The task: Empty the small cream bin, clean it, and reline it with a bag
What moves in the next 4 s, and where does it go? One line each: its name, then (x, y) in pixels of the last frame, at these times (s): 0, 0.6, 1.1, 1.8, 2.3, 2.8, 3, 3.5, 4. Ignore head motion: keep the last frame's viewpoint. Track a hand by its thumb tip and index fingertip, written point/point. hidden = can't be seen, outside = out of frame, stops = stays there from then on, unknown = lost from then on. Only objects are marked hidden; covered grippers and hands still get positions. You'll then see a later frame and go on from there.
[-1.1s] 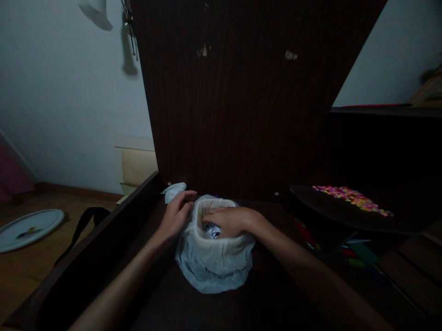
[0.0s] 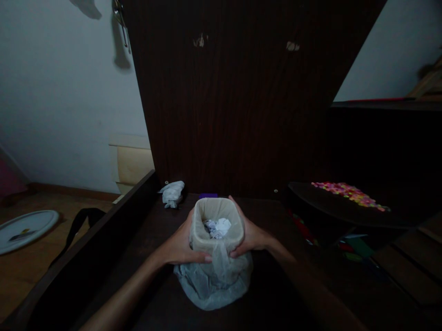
translucent white bin liner bag: (214, 271) (211, 259) (213, 256) (209, 264) (210, 264) (213, 264) stops
brown bin rim ring: hidden hidden (260, 247) (226, 216) (217, 220) (233, 213) (253, 224) (282, 288) (285, 286)
left hand: (211, 261)/(205, 204) (194, 252)/(203, 216) (191, 232)/(201, 219) (188, 246)/(190, 206) (191, 227)/(193, 231) (186, 226)/(186, 224) (195, 248)/(195, 235) (199, 246)/(207, 245) (186, 242)/(194, 242)
right hand: (234, 262)/(225, 199) (239, 257)/(228, 216) (266, 280)/(253, 224) (233, 253)/(213, 192) (225, 254)/(201, 200) (234, 244)/(217, 192) (260, 261)/(233, 204) (266, 260)/(236, 253) (273, 267)/(245, 253)

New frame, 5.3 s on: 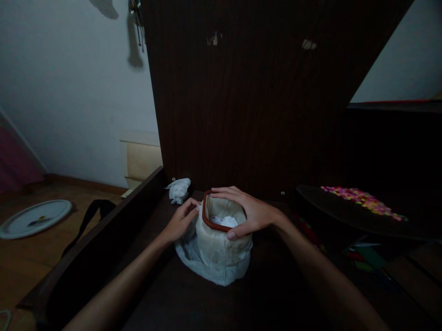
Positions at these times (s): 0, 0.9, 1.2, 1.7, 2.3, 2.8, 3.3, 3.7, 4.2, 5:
left hand: (203, 207)/(200, 211) (191, 203)/(189, 204) (218, 254)/(205, 264) (200, 251)/(196, 265) (194, 225)/(195, 223) (216, 229)/(220, 202) (217, 228)/(219, 203) (217, 236)/(219, 199) (218, 235)/(219, 195) (216, 235)/(216, 196)
right hand: (227, 243)/(208, 198) (224, 241)/(211, 199) (221, 232)/(214, 195) (224, 233)/(216, 195) (219, 249)/(208, 203) (245, 250)/(252, 241) (241, 245)/(250, 257) (248, 245)/(253, 237) (237, 236)/(236, 195) (238, 239)/(235, 197)

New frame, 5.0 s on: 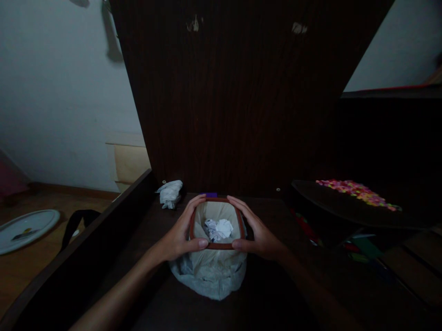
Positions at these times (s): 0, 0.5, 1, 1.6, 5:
translucent white bin liner bag: (213, 268) (212, 270) (215, 259) (214, 258) hidden
left hand: (207, 245)/(207, 200) (205, 251)/(198, 198) (185, 269)/(197, 234) (177, 234)/(182, 224) unknown
right hand: (232, 247)/(227, 200) (234, 253)/(232, 199) (240, 253)/(236, 250) (258, 234)/(255, 217) unknown

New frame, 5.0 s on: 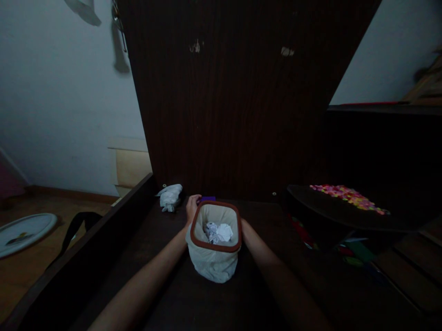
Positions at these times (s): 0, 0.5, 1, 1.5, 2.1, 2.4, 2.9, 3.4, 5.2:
small cream bin: hidden hidden (220, 242) (221, 240) (215, 242) (217, 242) (221, 239) (219, 238) (237, 232)
translucent white bin liner bag: hidden hidden (221, 261) (221, 258) (216, 259) (219, 259) (225, 255) (222, 253) (236, 245)
brown bin rim ring: hidden hidden (220, 226) (219, 225) (214, 225) (217, 226) (222, 223) (219, 222) (240, 217)

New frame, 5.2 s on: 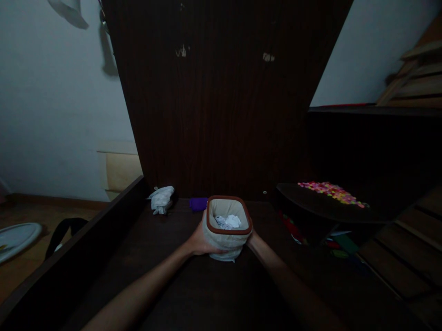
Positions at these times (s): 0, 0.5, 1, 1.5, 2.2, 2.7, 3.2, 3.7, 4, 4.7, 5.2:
small cream bin: (227, 230) (234, 219) (234, 206) (231, 198) stops
translucent white bin liner bag: (226, 243) (234, 229) (233, 214) (231, 205) stops
brown bin rim ring: (229, 215) (236, 203) (236, 191) (232, 185) stops
left hand: (228, 254)/(221, 209) (236, 237)/(225, 199) (231, 220)/(223, 193) (230, 211)/(220, 187) (190, 236)/(193, 222) (197, 249)/(201, 234) (195, 257)/(201, 239) (195, 259)/(203, 238) (195, 260)/(204, 239) stops

